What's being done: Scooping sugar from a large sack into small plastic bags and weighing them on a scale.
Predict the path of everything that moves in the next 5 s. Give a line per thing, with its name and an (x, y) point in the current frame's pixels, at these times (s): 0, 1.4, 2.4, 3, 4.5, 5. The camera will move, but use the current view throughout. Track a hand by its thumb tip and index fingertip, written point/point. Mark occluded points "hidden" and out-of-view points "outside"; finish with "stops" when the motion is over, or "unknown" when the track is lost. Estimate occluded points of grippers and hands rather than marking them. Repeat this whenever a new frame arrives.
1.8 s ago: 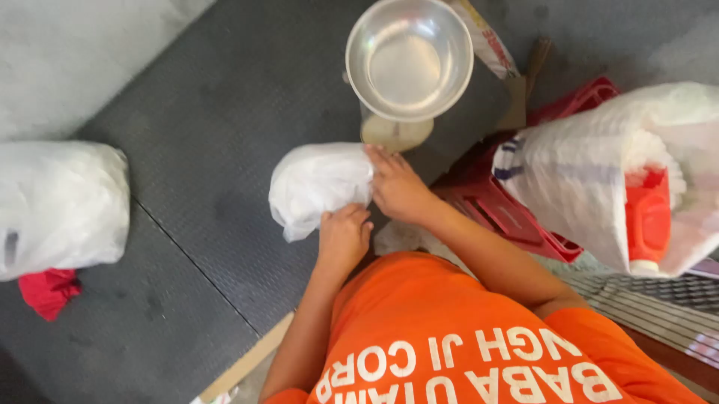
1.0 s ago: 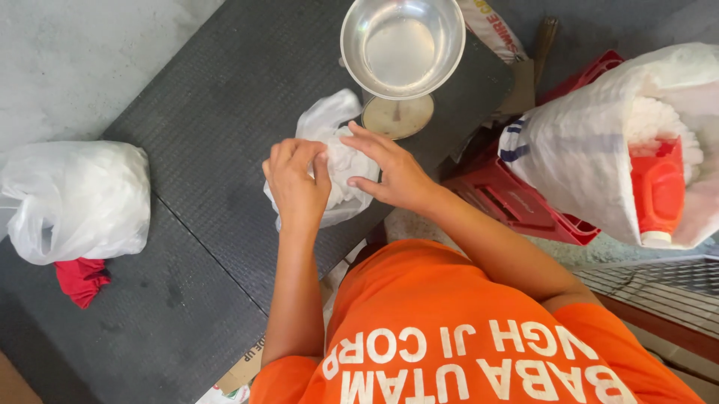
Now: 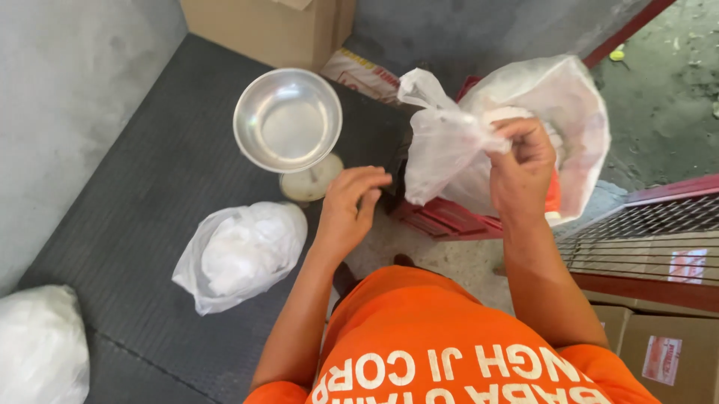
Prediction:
small translucent plastic bag: (444, 137) (475, 134) (335, 88) (296, 99) (284, 120) (306, 129)
left hand: (376, 197)/(386, 188) (424, 162)/(428, 161) (307, 117)/(306, 108) (244, 110)/(250, 96) (264, 159)/(242, 117) (468, 152)/(475, 111)
right hand: (488, 143)/(504, 134) (538, 96)/(527, 100) (346, 82)/(346, 66) (328, 108)/(330, 54) (300, 150)/(277, 155) (485, 159)/(491, 137)

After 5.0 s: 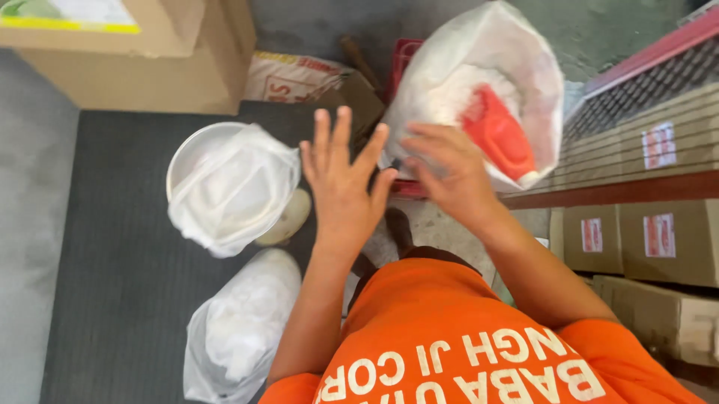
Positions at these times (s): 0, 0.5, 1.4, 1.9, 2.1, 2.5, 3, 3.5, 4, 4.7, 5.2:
small translucent plastic bag: (234, 189) (234, 189) (234, 189) (234, 189) (234, 189) (234, 189) (217, 208) (216, 201) stops
red plastic scoop: (499, 135) (495, 127) (479, 128) (455, 105) (407, 110) (310, 149) (279, 162) (259, 163) (251, 162) (250, 168) (246, 171)
left hand: (391, 166)/(378, 126) (437, 156)/(453, 141) (432, 153)/(438, 145) (384, 164)/(382, 147) (323, 186)/(317, 172) (216, 255)/(201, 242) (222, 246)/(192, 236) (218, 238)/(179, 225) (214, 239)/(177, 222) (217, 243)/(180, 223) (216, 245)/(181, 223)
right hand: (411, 164)/(407, 141) (532, 140)/(530, 119) (515, 137)/(525, 124) (510, 124)/(520, 112) (455, 126)/(463, 115) (343, 169)/(348, 157) (296, 186)/(298, 164) (270, 185)/(263, 163) (258, 189)/(256, 172) (253, 195)/(255, 184) (250, 193)/(254, 187)

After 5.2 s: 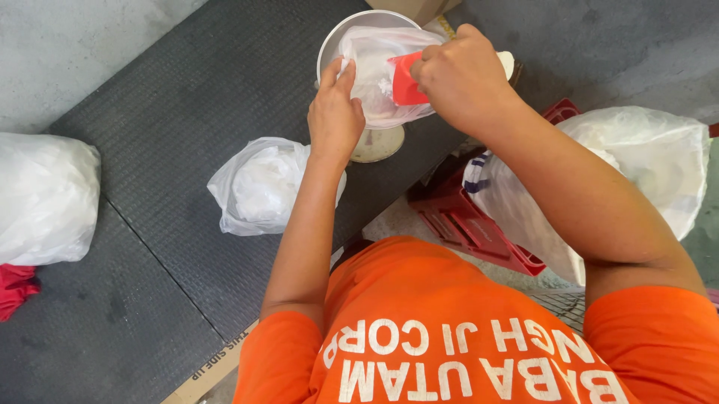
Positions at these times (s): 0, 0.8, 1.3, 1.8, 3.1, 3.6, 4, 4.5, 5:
red plastic scoop: (410, 79) (413, 76) (410, 72) (415, 74) (664, 208) (608, 232) (609, 224) (625, 216) (603, 206)
left hand: (351, 103)/(350, 62) (352, 104)/(354, 64) (355, 104)/(352, 65) (359, 102)/(355, 61) (559, 208)/(599, 186) (559, 197)/(570, 197) stops
right hand: (426, 84)/(435, 82) (428, 84)/(444, 79) (421, 84)/(439, 74) (428, 85)/(443, 76) (679, 235)/(699, 235) (618, 245)/(631, 242) (617, 239)/(631, 239) (626, 230)/(642, 230) (604, 222)/(617, 221)

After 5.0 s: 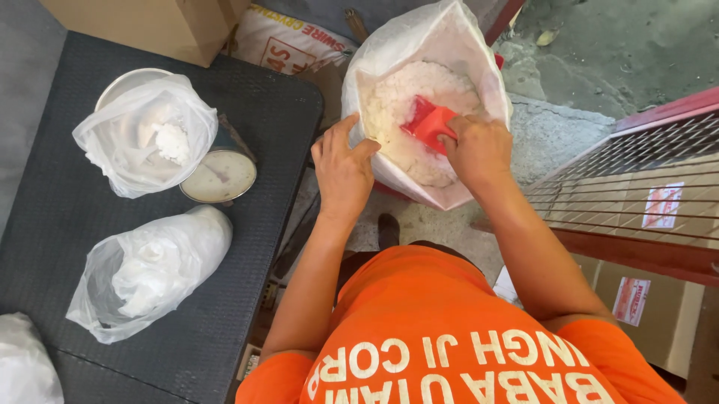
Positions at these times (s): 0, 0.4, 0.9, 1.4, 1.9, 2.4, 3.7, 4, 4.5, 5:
small translucent plastic bag: (147, 134) (147, 134) (147, 134) (147, 134) (147, 134) (144, 143) (134, 147) stops
red plastic scoop: (431, 123) (431, 124) (439, 133) (434, 135) (211, 138) (157, 132) (125, 154) (133, 150) (130, 150) (125, 139)
left hand: (367, 151)/(375, 148) (366, 152)/(376, 148) (370, 156)/(376, 145) (304, 167)/(307, 152) (125, 194)/(94, 174) (144, 183)/(114, 163) (131, 187)/(99, 160) stops
right hand: (441, 138)/(451, 130) (441, 139)/(451, 129) (459, 150)/(470, 141) (458, 157)/(472, 149) (248, 143)/(254, 127) (189, 137)/(186, 119) (148, 153)/(148, 144) (153, 137)/(157, 135) (148, 138)/(150, 134) (149, 135)/(153, 128)

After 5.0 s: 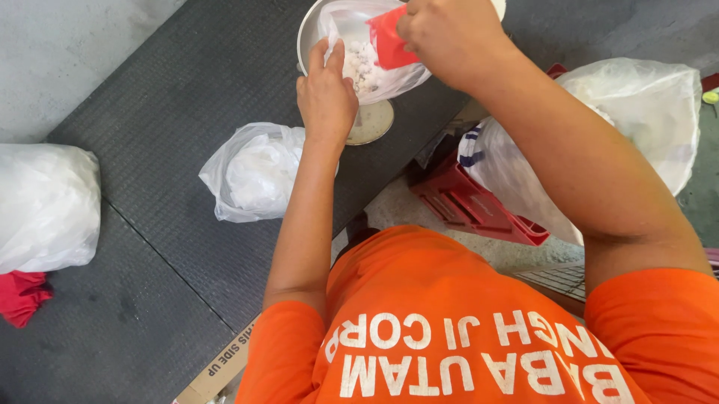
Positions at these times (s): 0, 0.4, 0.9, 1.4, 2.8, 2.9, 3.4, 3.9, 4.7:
small translucent plastic bag: (362, 52) (368, 60) (402, 55) stops
red plastic scoop: (393, 38) (427, 46) (494, 64) (628, 139) (611, 210) (611, 208) (597, 189) (595, 187) (615, 194)
left hand: (345, 84)/(338, 44) (347, 85)/(341, 45) (393, 87)/(391, 40) (529, 141)/(559, 101) (560, 179)/(570, 180) (560, 178)/(569, 179) (558, 179)/(569, 179) (561, 179)/(570, 179) (553, 171)/(565, 162)
right hand: (415, 46)/(425, 41) (453, 61)/(460, 42) (524, 83)/(535, 71) (650, 169)/(665, 163) (618, 224)/(630, 220) (618, 223)/(630, 220) (600, 205)/(613, 200) (599, 203)/(611, 197) (626, 215)/(648, 209)

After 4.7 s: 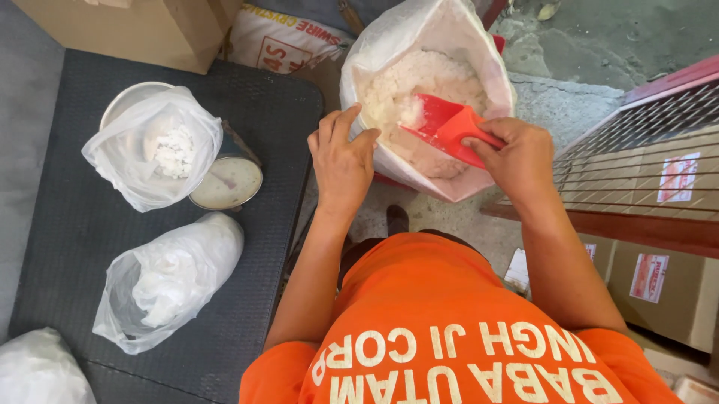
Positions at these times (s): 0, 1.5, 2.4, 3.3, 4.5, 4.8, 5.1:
small translucent plastic bag: (154, 147) (142, 141) (155, 142) (159, 139) (165, 135) stops
red plastic scoop: (449, 129) (168, 128) (130, 134) (131, 130) (162, 110) (274, 98) (445, 95)
left hand: (374, 144)/(377, 133) (147, 175)/(118, 158) (146, 182)/(133, 158) (142, 176)/(119, 152) (144, 177)/(95, 155) (192, 161)/(154, 132) (344, 150)/(347, 116)
right hand: (468, 144)/(483, 127) (197, 127)/(195, 108) (152, 125)/(160, 124) (153, 115)/(156, 112) (200, 107)/(188, 87) (316, 106)/(316, 96) (474, 110)/(488, 103)

